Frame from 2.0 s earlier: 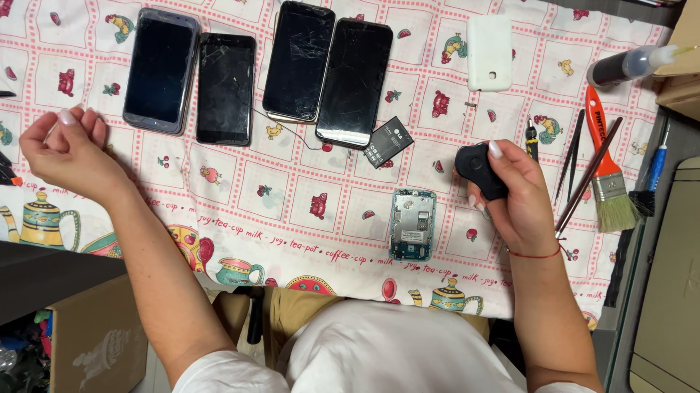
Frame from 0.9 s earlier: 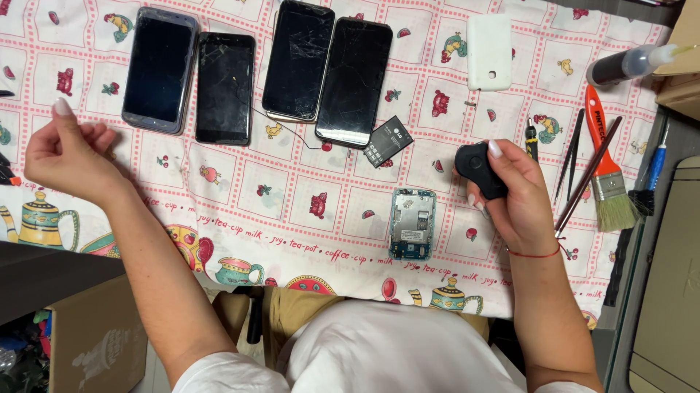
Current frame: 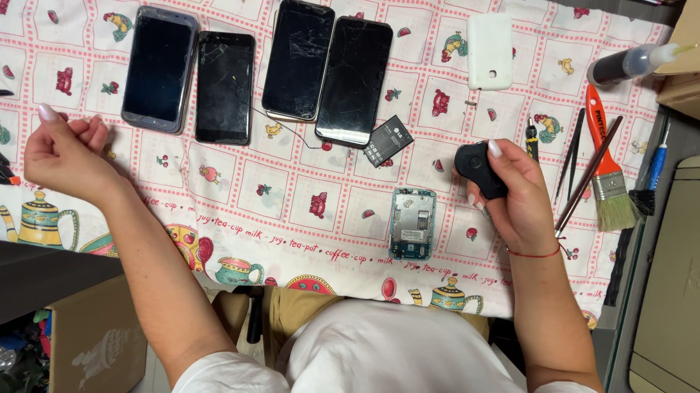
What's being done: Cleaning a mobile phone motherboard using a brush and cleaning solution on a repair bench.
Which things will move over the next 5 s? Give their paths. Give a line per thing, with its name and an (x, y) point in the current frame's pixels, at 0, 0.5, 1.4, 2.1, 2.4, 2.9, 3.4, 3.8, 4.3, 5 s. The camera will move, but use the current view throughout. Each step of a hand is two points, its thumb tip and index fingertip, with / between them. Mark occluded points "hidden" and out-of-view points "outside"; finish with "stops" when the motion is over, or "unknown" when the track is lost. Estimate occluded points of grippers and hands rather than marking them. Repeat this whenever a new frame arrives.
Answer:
black plastic pry tool: (480, 170) (479, 170) (440, 195) (442, 197) (442, 198) (443, 196) (440, 199) (442, 197) (437, 203) (436, 205)
left hand: (40, 110)/(71, 124) (62, 127)/(52, 116) (61, 126)/(52, 109) (353, 202)/(322, 152) (404, 266)/(387, 199) (384, 284)/(426, 258) (391, 269)/(427, 257) (392, 263)/(426, 256) stops
right hand: (491, 150)/(480, 157) (490, 150)/(480, 160) (425, 197)/(425, 184) (428, 199)/(426, 181) (428, 199)/(422, 179) (429, 198)/(422, 178) (419, 197)/(417, 179) (420, 199)/(418, 182) (420, 201)/(417, 185) (416, 203)/(413, 187)

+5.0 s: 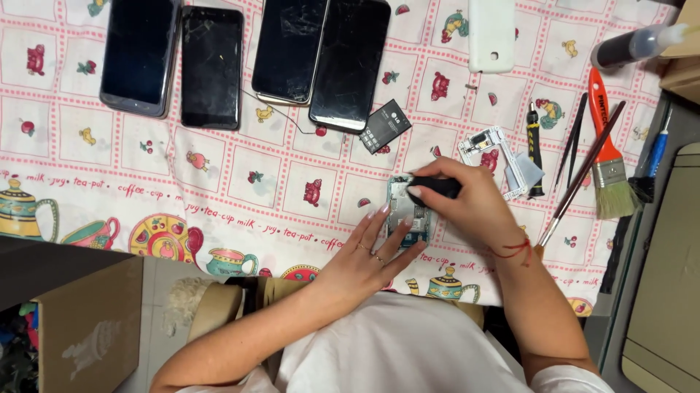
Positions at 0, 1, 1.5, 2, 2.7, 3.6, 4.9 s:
black plastic pry tool: (434, 190) (431, 190) (433, 190) (430, 191) (427, 194) (454, 168) (454, 168)
needle-tip bottle of dark liquid: (634, 46) (634, 46) (634, 46) (634, 46) (634, 46) (634, 46) (485, 184)
left hand: (393, 251)/(423, 242) (389, 252)/(421, 242) (391, 254)/(421, 243) (387, 252)/(421, 243) (388, 254)/(422, 244) (390, 266)/(423, 247) (386, 262)/(422, 247)
right hand: (413, 188)/(411, 171) (411, 187)/(413, 170) (416, 188)/(417, 173) (414, 188)/(416, 174) (409, 188)/(413, 173) (570, 93)/(668, 72) (477, 185)/(474, 173)

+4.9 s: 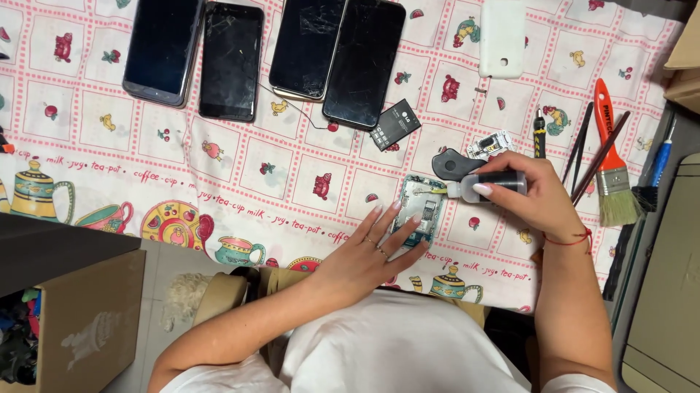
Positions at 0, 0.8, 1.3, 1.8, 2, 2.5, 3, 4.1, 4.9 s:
black plastic pry tool: (457, 166) (457, 166) (457, 166) (457, 166) (457, 166) (457, 166) (457, 166) (432, 195) (433, 197)
needle-tip bottle of dark liquid: (490, 186) (495, 184) (496, 184) (508, 176) (567, 150) (630, 66) (612, 62) stops
right hand: (482, 187)/(479, 175) (485, 186)/(482, 175) (487, 184)/(484, 174) (514, 178)/(504, 161) (568, 174)/(562, 133) (614, 66)/(677, 56) (634, 74)/(692, 72) (425, 193)/(435, 185) (426, 193)/(432, 189)

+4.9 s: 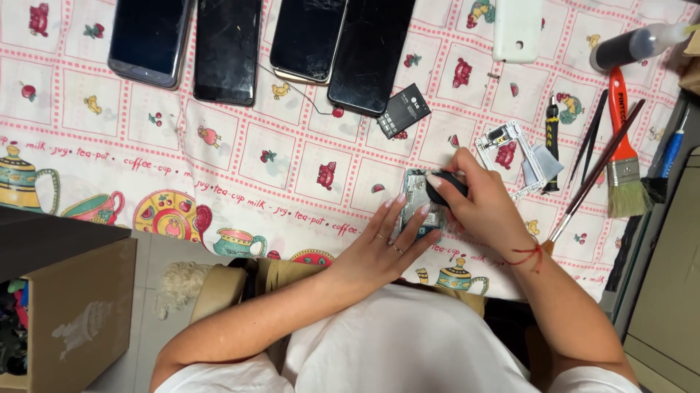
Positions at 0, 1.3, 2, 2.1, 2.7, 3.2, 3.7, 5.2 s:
right hand: (435, 183)/(442, 179) (432, 182)/(445, 173) (429, 181)/(443, 173) (430, 182)/(445, 174) (428, 180)/(444, 170) (430, 181)/(445, 173) (427, 180)/(444, 173) (427, 180)/(449, 139)

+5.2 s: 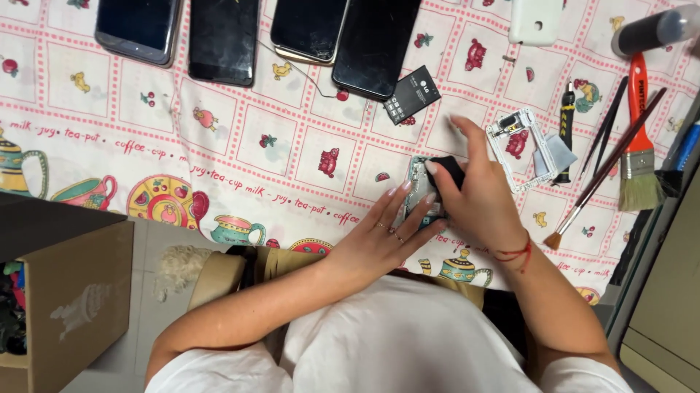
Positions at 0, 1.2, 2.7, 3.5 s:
black plastic pry tool: (447, 175) (438, 176) (497, 213) (477, 213)
opened phone with exposed motherboard: (427, 192) (426, 195) (439, 200) (438, 205)
left hand: (402, 229)/(442, 223) (406, 238)/(441, 223) (415, 274)/(447, 236) (404, 211)/(451, 146)
right hand: (435, 169)/(459, 127) (427, 173)/(433, 112) (496, 198)/(465, 191) (468, 200)/(479, 214)

